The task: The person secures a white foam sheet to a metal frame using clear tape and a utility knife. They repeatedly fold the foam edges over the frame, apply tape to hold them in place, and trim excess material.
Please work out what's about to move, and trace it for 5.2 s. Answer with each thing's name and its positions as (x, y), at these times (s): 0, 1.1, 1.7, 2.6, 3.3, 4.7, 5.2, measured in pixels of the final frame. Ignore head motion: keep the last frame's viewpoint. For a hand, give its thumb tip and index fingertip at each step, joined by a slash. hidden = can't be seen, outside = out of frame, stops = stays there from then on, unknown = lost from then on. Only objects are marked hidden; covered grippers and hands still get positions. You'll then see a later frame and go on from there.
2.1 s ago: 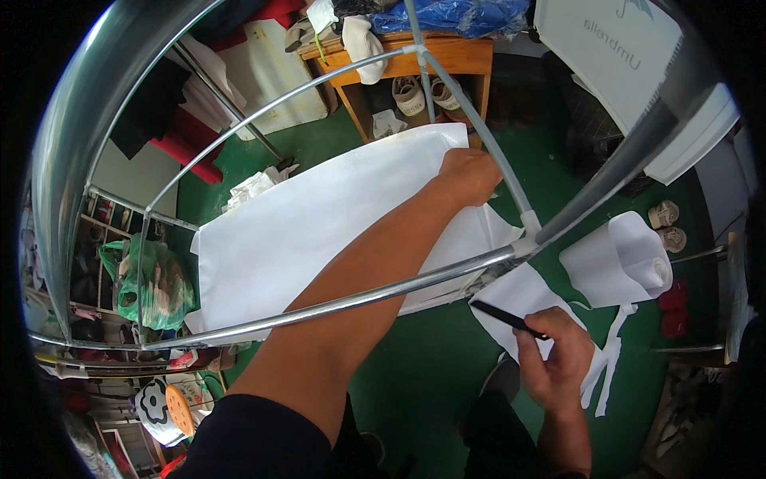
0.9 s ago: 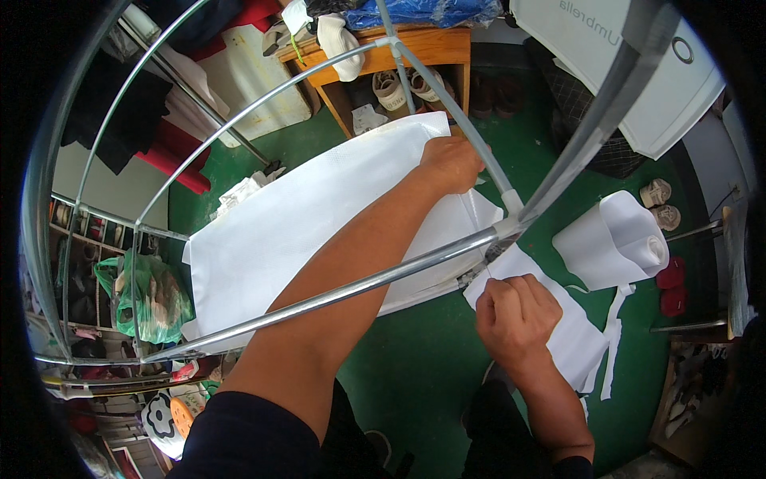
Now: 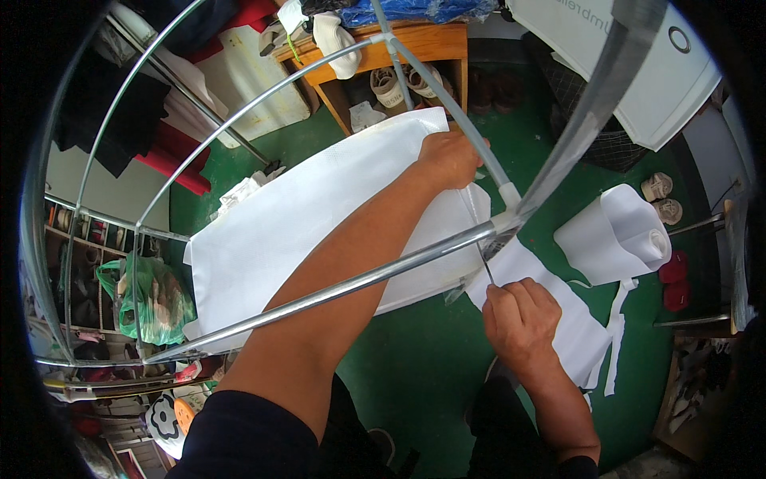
black utility knife: (488, 269) (542, 142) hidden hidden hidden (481, 341) (481, 341)
white foam sheet: (317, 225) (317, 224) (316, 244) hidden (313, 239) (403, 228) (408, 219)
left hand: (466, 165)/(475, 164) (467, 165)/(474, 167) (475, 169)/(476, 166) (477, 162)/(478, 158) (483, 167)/(484, 164) (454, 166)/(457, 166) (453, 163)/(460, 159)
right hand: (497, 295)/(497, 293) (564, 171)/(562, 153) (438, 112)/(433, 111) (437, 107)/(438, 107) (461, 97)/(467, 91) (459, 177)/(458, 177) (444, 184)/(447, 186)

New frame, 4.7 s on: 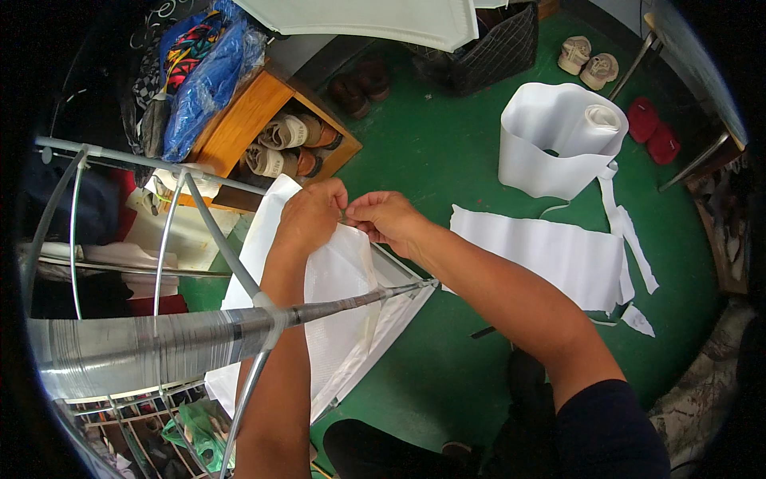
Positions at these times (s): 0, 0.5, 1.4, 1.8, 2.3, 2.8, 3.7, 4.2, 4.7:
white foam sheet: (326, 293) (319, 288) (302, 317) (297, 321) (297, 323) (299, 321) (299, 318) (271, 314) (259, 296)
left hand: (333, 208)/(337, 206) (328, 208)/(333, 199) (333, 236)/(332, 240) (340, 232)/(334, 234) (342, 233)/(334, 235) (344, 228)/(333, 233) (328, 213)/(331, 214) (320, 289)/(299, 248) (336, 305)/(300, 255)
right hand: (348, 212)/(348, 211) (342, 225)/(346, 225) (315, 259)/(307, 260) (302, 264)/(291, 269) (305, 271)/(293, 277) (307, 274)/(296, 280) (323, 233)/(312, 239) (311, 246)/(300, 250) (303, 229)/(302, 253)

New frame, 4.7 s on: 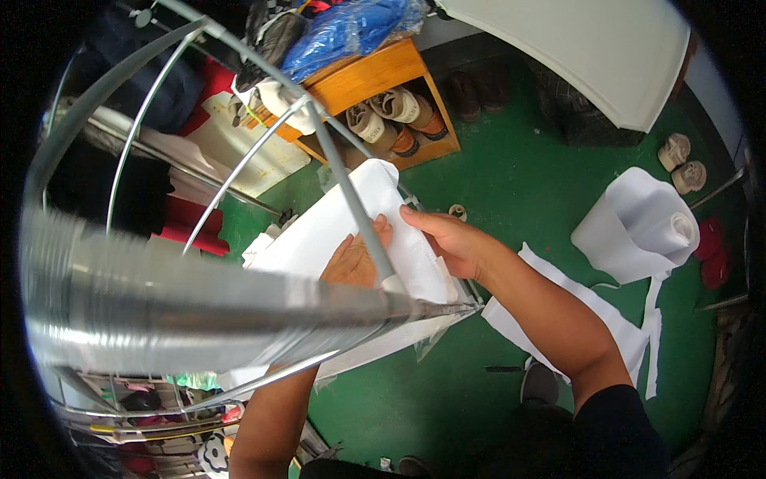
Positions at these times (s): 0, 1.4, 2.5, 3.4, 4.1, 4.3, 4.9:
black utility knife: (504, 369) hidden (516, 363) (458, 301) (291, 431) (254, 452) (254, 452)
white foam sheet: (323, 251) (267, 349) (267, 349) (267, 349) (267, 349) (267, 349) (250, 347)
left hand: (408, 296)/(389, 232) (245, 404)/(234, 394) (254, 407)/(231, 391) (269, 433)/(248, 419) (261, 432)/(247, 425) (264, 432)/(248, 426) (275, 436)/(254, 427)
right hand: (402, 209)/(385, 229) (529, 275)/(530, 274) (525, 365)/(528, 359) (475, 280)/(471, 281) (288, 447)/(282, 446) (262, 440)/(259, 437) (266, 437)/(263, 434)

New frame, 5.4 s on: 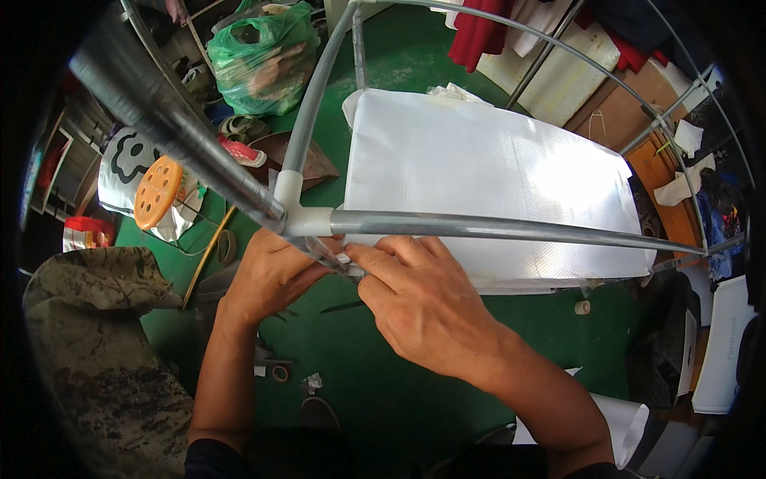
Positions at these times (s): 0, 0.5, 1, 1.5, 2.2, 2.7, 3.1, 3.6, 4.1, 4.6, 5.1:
white foam sheet: (491, 183) (488, 185) (490, 187) (492, 190) (493, 192) (496, 198) (505, 203) (498, 211) (488, 190) (498, 213) (491, 210)
left hand: (329, 269)/(336, 248) (321, 260)/(328, 252) (327, 261)/(333, 254) (332, 267)/(337, 263) (323, 267)/(332, 259) (332, 280)/(330, 266) (346, 281)/(336, 257) (344, 275)/(332, 262) (328, 269)/(330, 260) (324, 265)/(330, 258) (319, 272)/(329, 257)
right hand: (376, 301)/(377, 290) (377, 302)/(382, 294) (377, 302)/(380, 291) (377, 309)/(386, 303) (379, 311)/(382, 299) (372, 335)/(383, 316) (366, 345)/(381, 328) (396, 366)/(394, 362) (418, 373)/(416, 370) (369, 246)/(361, 249) (358, 260)/(347, 250)

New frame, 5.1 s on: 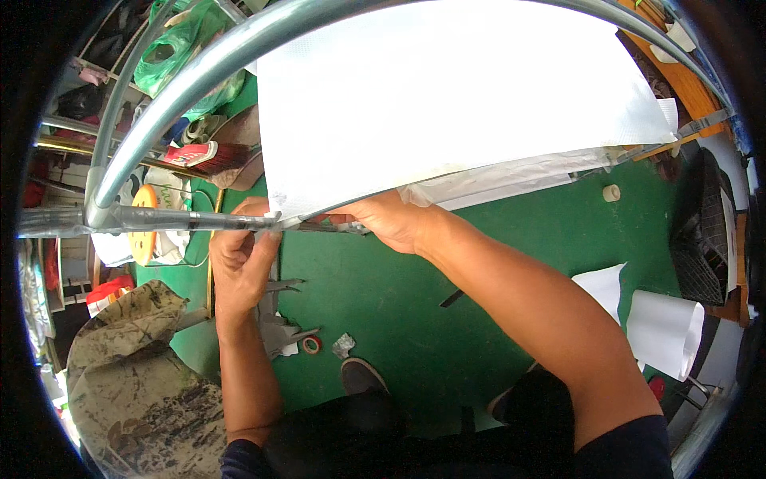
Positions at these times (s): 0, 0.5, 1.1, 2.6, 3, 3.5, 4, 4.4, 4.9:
white foam sheet: (449, 93) (455, 95) (455, 99) (514, 73) (514, 73) (514, 73) (458, 78) stops
left hand: (276, 233)/(279, 213) (257, 193)/(280, 197) (282, 188)/(293, 188) (240, 233)/(243, 235) (368, 210)/(387, 187) (302, 4)/outside (296, 8)/(297, 2) (311, 9)/(312, 10) (317, 6)/(313, 9)
right hand: (310, 205)/(304, 198) (328, 183)/(313, 192) (331, 170)/(316, 180) (581, 144)/(556, 168) (573, 150)/(563, 176) (563, 151)/(557, 170) (446, 191)/(435, 210) (335, 175)/(332, 209) (342, 191)/(333, 208)

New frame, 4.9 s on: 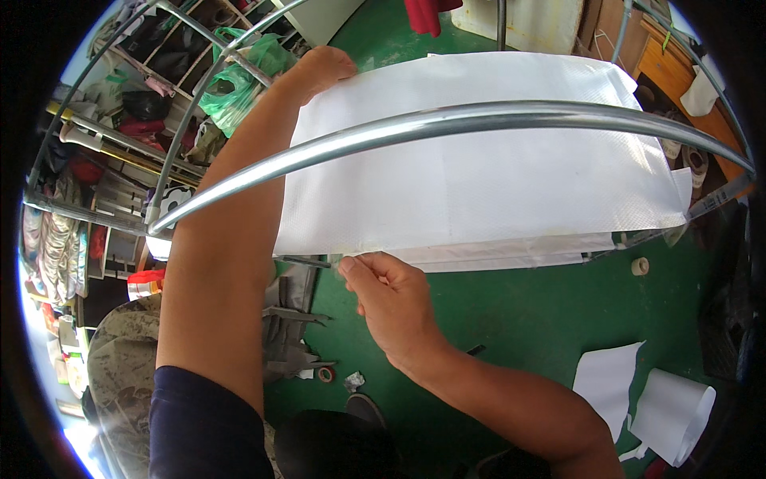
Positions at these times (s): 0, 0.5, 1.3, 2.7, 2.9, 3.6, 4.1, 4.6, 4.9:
left hand: (354, 72)/(352, 74) (358, 74)/(356, 76) (361, 77)/(356, 83) (363, 87)/(358, 88) (363, 84)/(357, 87) (356, 74)/(357, 72) (357, 74)/(358, 70) (362, 77)/(362, 78) (363, 69)/(362, 84)
right hand: (346, 263)/(341, 273) (351, 268)/(351, 268) (357, 264)/(355, 263) (354, 246)/(355, 236) (354, 243)/(358, 229) (360, 245)/(363, 249) (363, 254)/(367, 248) (367, 261)/(367, 263) (364, 262)/(364, 264)

